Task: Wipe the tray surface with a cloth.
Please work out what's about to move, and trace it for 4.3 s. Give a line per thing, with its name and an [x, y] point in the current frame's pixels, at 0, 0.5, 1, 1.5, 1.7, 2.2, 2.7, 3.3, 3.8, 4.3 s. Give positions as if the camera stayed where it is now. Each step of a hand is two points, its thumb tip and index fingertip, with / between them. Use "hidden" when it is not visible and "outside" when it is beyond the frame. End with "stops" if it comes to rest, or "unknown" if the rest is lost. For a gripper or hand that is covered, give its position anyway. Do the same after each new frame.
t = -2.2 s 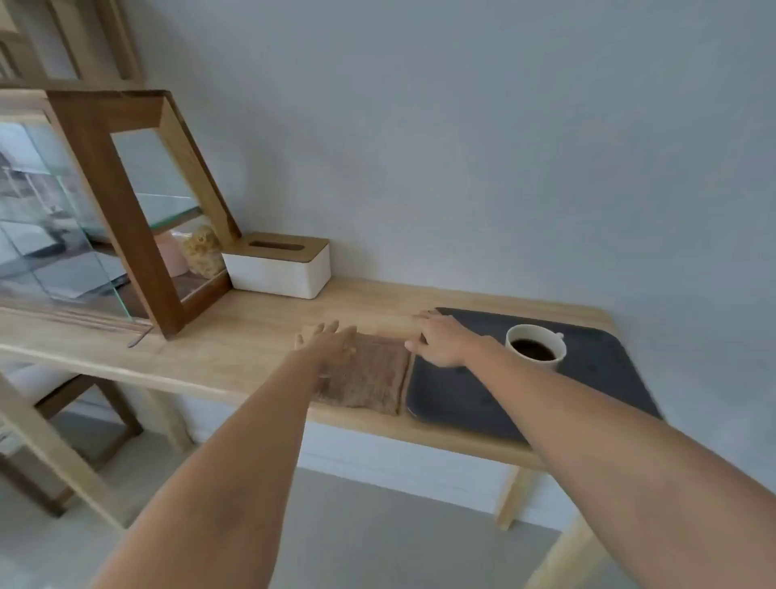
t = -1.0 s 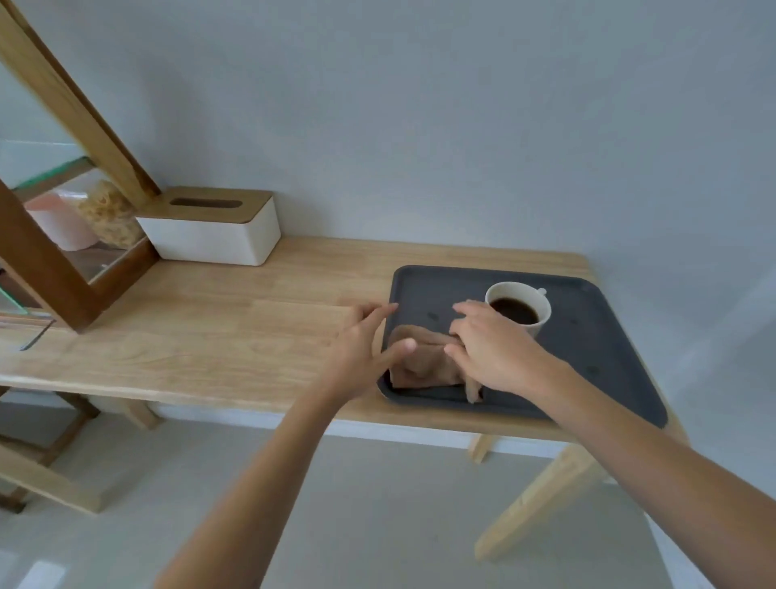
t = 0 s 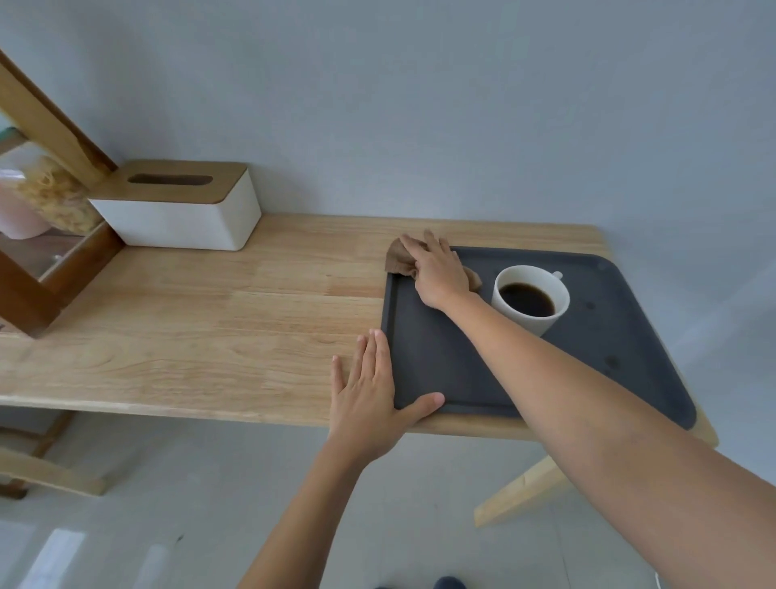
brown cloth: [418, 264] [421, 315] [431, 337] [550, 387] [587, 386] [621, 386] stops
white coffee cup: [529, 300] [529, 300] [529, 300] [529, 300] [529, 300] [529, 300] [531, 306] [447, 255] [428, 255] [428, 255]
left hand: [439, 390]/[374, 326] [453, 404]/[376, 326] [453, 404]/[376, 325] [453, 404]/[378, 326] [452, 403]/[378, 325] [472, 374]/[410, 290] [531, 330]/[507, 284] [446, 274]/[427, 238] [427, 275]/[408, 241] [450, 350]/[410, 312]
right hand: [422, 269]/[406, 231] [421, 315]/[417, 276] [435, 343]/[421, 302] [565, 380]/[531, 352] [604, 380]/[571, 350] [607, 332]/[600, 297] [554, 328]/[557, 285] [471, 272]/[466, 243] [449, 269]/[444, 241] [609, 363]/[591, 330]

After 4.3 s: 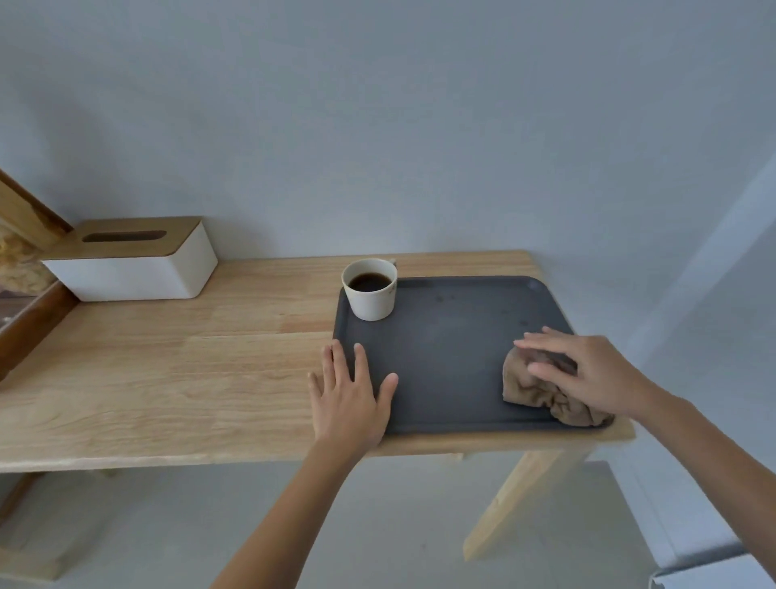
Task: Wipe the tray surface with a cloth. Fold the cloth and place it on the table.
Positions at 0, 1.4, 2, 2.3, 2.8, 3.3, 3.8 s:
brown cloth: [548, 386] [460, 328] [481, 364] [498, 293] [477, 366] [496, 374] [468, 323]
left hand: [391, 373]/[356, 341] [394, 380]/[364, 343] [396, 379]/[365, 343] [396, 378]/[366, 342] [396, 376]/[366, 343] [472, 324]/[472, 299] [444, 311]/[444, 301]
right hand: [531, 370]/[513, 342] [463, 329]/[449, 306] [486, 369]/[469, 337] [501, 299]/[499, 276] [478, 371]/[462, 342] [535, 364]/[531, 370] [474, 248]/[463, 260]

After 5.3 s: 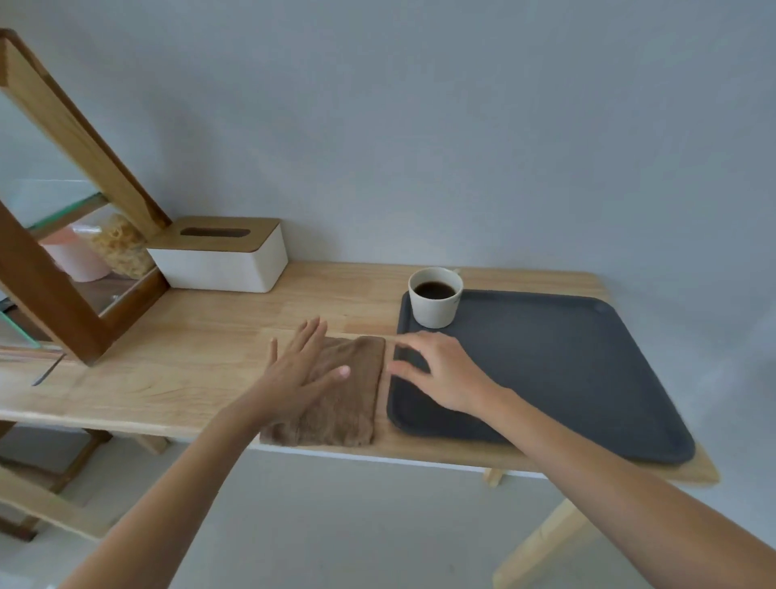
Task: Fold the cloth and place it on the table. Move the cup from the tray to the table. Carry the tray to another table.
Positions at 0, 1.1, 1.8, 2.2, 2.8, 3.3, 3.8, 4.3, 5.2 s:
white coffee cup: [435, 298] [506, 318] [508, 332] [508, 332] [647, 348] outside outside hidden outside
dark gray tray: [531, 370] [531, 370] [531, 370] [529, 375] [659, 405] outside hidden hidden outside
left hand: [347, 368]/[326, 319] [504, 336]/[486, 301] [428, 345]/[410, 313] [405, 348]/[406, 327] [507, 330]/[510, 308] outside outside outside outside
right hand: [389, 364]/[391, 335] [526, 343]/[524, 311] [622, 361]/[622, 336] [649, 375]/[642, 355] outside outside unknown

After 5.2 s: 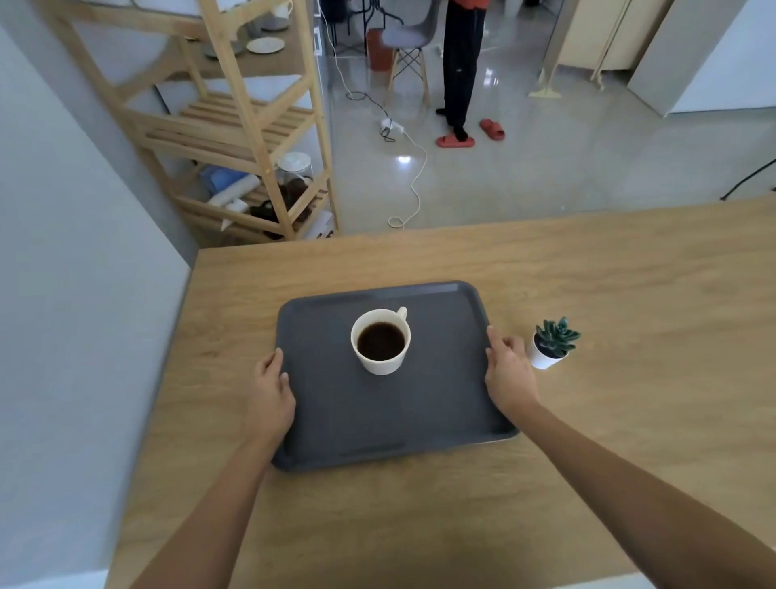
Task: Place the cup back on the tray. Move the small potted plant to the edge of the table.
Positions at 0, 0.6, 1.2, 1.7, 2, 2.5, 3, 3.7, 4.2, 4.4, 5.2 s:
small succulent in white pot: [550, 345] [550, 345] [550, 345] [550, 345] [550, 345] [550, 345] [550, 345] [418, 230] [218, 252] [205, 250] [196, 263]
left hand: [280, 376]/[276, 353] [308, 367]/[289, 338] [378, 370]/[367, 341] [365, 362]/[367, 334] [316, 372]/[298, 342] [304, 401]/[278, 378] [526, 338]/[518, 331] [394, 222]/[408, 221] [195, 245]/[222, 245] [184, 243]/[209, 248] [217, 281]/[219, 277]
right hand: [492, 351]/[493, 328] [467, 344]/[465, 323] [429, 321]/[413, 323] [439, 341]/[423, 339] [476, 361]/[474, 342] [497, 384]/[493, 358] [582, 355]/[571, 342] [444, 226]/[427, 220] [238, 241]/[234, 248] [225, 241]/[216, 249] [354, 239]/[342, 245]

